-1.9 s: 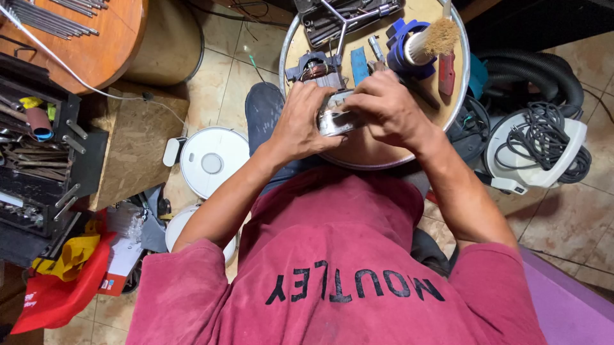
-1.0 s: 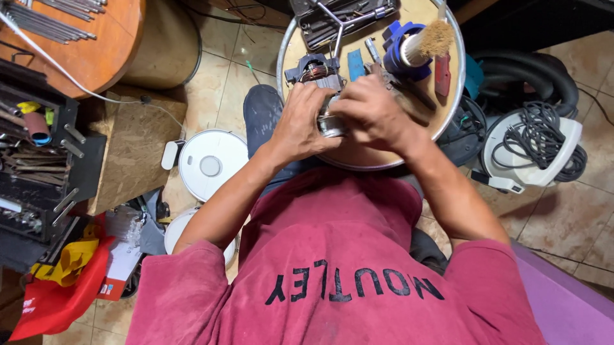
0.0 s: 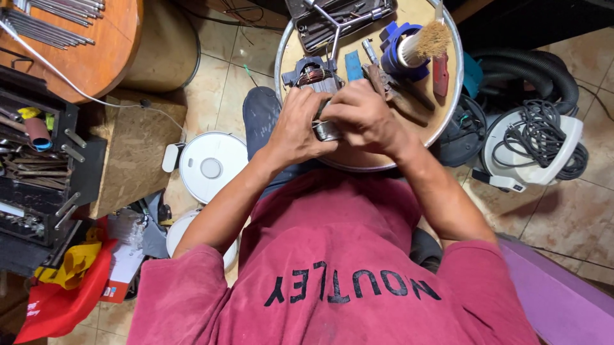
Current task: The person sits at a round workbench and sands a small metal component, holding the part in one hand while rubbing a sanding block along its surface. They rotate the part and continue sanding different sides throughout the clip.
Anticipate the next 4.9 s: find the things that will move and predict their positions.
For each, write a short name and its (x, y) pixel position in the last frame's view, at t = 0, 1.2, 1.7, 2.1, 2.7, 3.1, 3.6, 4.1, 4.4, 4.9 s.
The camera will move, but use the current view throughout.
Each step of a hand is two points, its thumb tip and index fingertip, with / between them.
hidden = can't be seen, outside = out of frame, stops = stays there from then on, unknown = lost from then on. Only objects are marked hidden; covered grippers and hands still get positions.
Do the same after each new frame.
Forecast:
electric motor with round metal housing: (324, 88) (322, 90) (329, 104) (324, 90) (332, 106) (328, 98) stops
small folded piece of sandpaper: hidden hidden (340, 113) (345, 112) (352, 112) (320, 125) (343, 113) (333, 125) (328, 127) (337, 120)
right hand: (334, 116)/(322, 117) (323, 141)/(323, 120) (350, 114)/(340, 106) (336, 123)/(321, 120) (367, 112)/(352, 110) (334, 124)/(320, 117) (360, 109)/(346, 103) (342, 118)/(327, 115) (336, 123)/(324, 117) (351, 119)/(333, 114)

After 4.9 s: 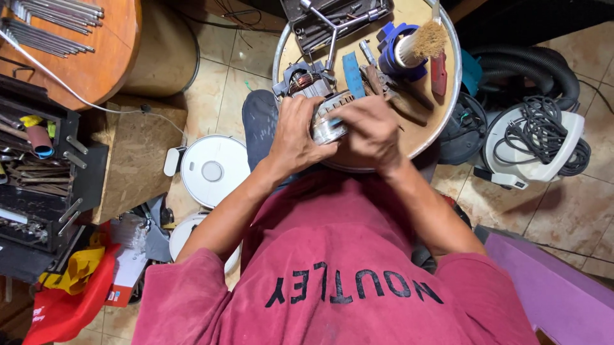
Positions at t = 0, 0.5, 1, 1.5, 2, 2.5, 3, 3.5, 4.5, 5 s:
small folded piece of sandpaper: (335, 122) (338, 121) (322, 134) (347, 111) (325, 131) (336, 120) (342, 117) (324, 126) (363, 101) (365, 94)
right hand: (349, 120)/(332, 115) (338, 124)/(335, 113) (312, 149)/(320, 125) (357, 107)/(348, 105) (330, 126)/(321, 121) (340, 115)/(334, 112) (349, 112)/(341, 109) (336, 120)/(325, 121) (371, 96)/(364, 88) (376, 97)/(369, 91)

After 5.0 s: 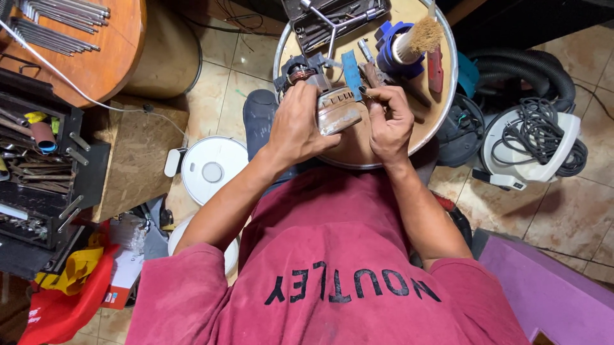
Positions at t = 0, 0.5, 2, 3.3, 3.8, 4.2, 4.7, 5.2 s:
small folded piece of sandpaper: (365, 96) (347, 112) (327, 133) (343, 111) (351, 109) (337, 119) (346, 108) (329, 130)
left hand: (341, 139)/(321, 97) (342, 141)/(323, 107) (343, 144)/(335, 98) stops
right hand: (375, 99)/(368, 93) (357, 108)/(350, 105) (325, 136)/(329, 125) (360, 107)/(346, 105) (368, 103)/(353, 101) (344, 119)/(336, 110) (354, 114)/(349, 103) (334, 129)/(330, 122)

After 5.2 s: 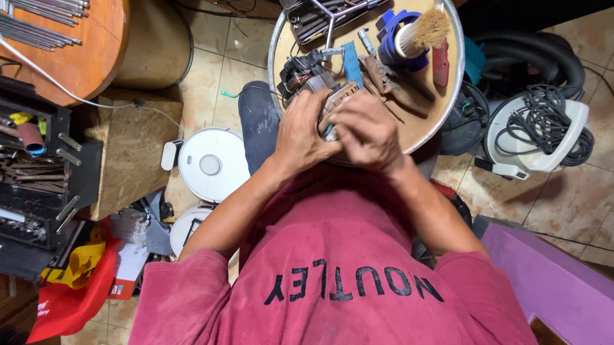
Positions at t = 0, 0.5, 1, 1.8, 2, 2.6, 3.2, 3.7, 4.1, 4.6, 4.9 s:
electric motor with round metal housing: (332, 97) (334, 102) (334, 103) (332, 104) (331, 104) (336, 102) (333, 99) (333, 102) (324, 87) (323, 88) (327, 107)
small folded piece of sandpaper: (328, 129) (354, 87) (350, 89) (346, 93) (339, 105) (344, 110) (344, 110) (344, 111) hidden hidden hidden
left hand: (345, 137)/(331, 93) (346, 141)/(332, 91) (349, 142)/(332, 92) (346, 140)/(331, 91) (347, 142)/(331, 92) (347, 146)/(335, 94) (343, 144)/(333, 93) (347, 144)/(334, 96) (336, 139)/(333, 96) (346, 147)/(336, 96) (343, 150)/(332, 94)
right hand: (334, 128)/(329, 121) (365, 89)/(360, 75) (356, 91)/(349, 82) (349, 100)/(344, 86) (349, 106)/(336, 97) (356, 111)/(347, 105) (337, 123)/(336, 115) (351, 109)/(346, 105) (324, 127)/(320, 124) (340, 119)/(334, 111) (350, 107)/(336, 109)

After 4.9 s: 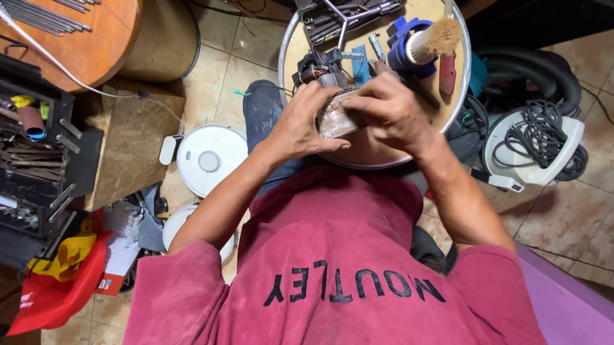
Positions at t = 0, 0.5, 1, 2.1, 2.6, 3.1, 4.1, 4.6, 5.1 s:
electric motor with round metal housing: (335, 103) (333, 105) (326, 77) (334, 103) (337, 84) (336, 100) (330, 93) stops
small folded piece of sandpaper: hidden hidden hidden hidden hidden (365, 103) (348, 128) (347, 132) (340, 137)
left hand: (348, 148)/(340, 91) (345, 147)/(344, 93) (343, 152)/(350, 95) (343, 146)/(344, 94) (344, 151)/(345, 96) (352, 145)/(336, 87) (358, 147)/(343, 97) (362, 149)/(344, 104) (362, 149)/(344, 97)
right hand: (358, 105)/(345, 106) (348, 117)/(340, 110) (324, 123)/(319, 119) (364, 139)/(341, 106) (350, 118)/(341, 112) (374, 97)/(369, 86) (371, 91)/(376, 79) (372, 95)/(373, 91) (366, 105)/(364, 97)

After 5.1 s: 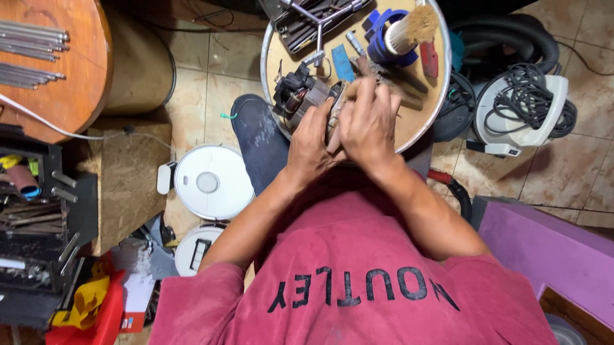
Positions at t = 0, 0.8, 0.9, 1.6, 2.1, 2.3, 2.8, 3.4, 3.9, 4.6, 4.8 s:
small folded piece of sandpaper: (334, 140) (336, 136) (349, 135) (341, 136) (371, 113) (370, 117) (353, 116) (346, 117) (333, 129) (317, 143) (336, 126)
left hand: (357, 147)/(330, 100) (357, 147)/(331, 102) (359, 146)/(332, 101) (359, 145)/(332, 99) (348, 141)/(318, 98) (348, 144)/(318, 101) (345, 148)/(321, 101) (344, 151)/(326, 102) (340, 149)/(326, 100) (325, 151)/(321, 104) (333, 156)/(321, 108)
right hand: (353, 104)/(350, 96) (354, 102)/(354, 92) (359, 94)/(361, 84) (361, 96)/(358, 91) (384, 83)/(393, 61) (372, 88)/(377, 58) (358, 107)/(349, 110) (345, 117)/(347, 111) (336, 132)/(332, 122) (318, 153)/(317, 136) (353, 126)/(337, 122)

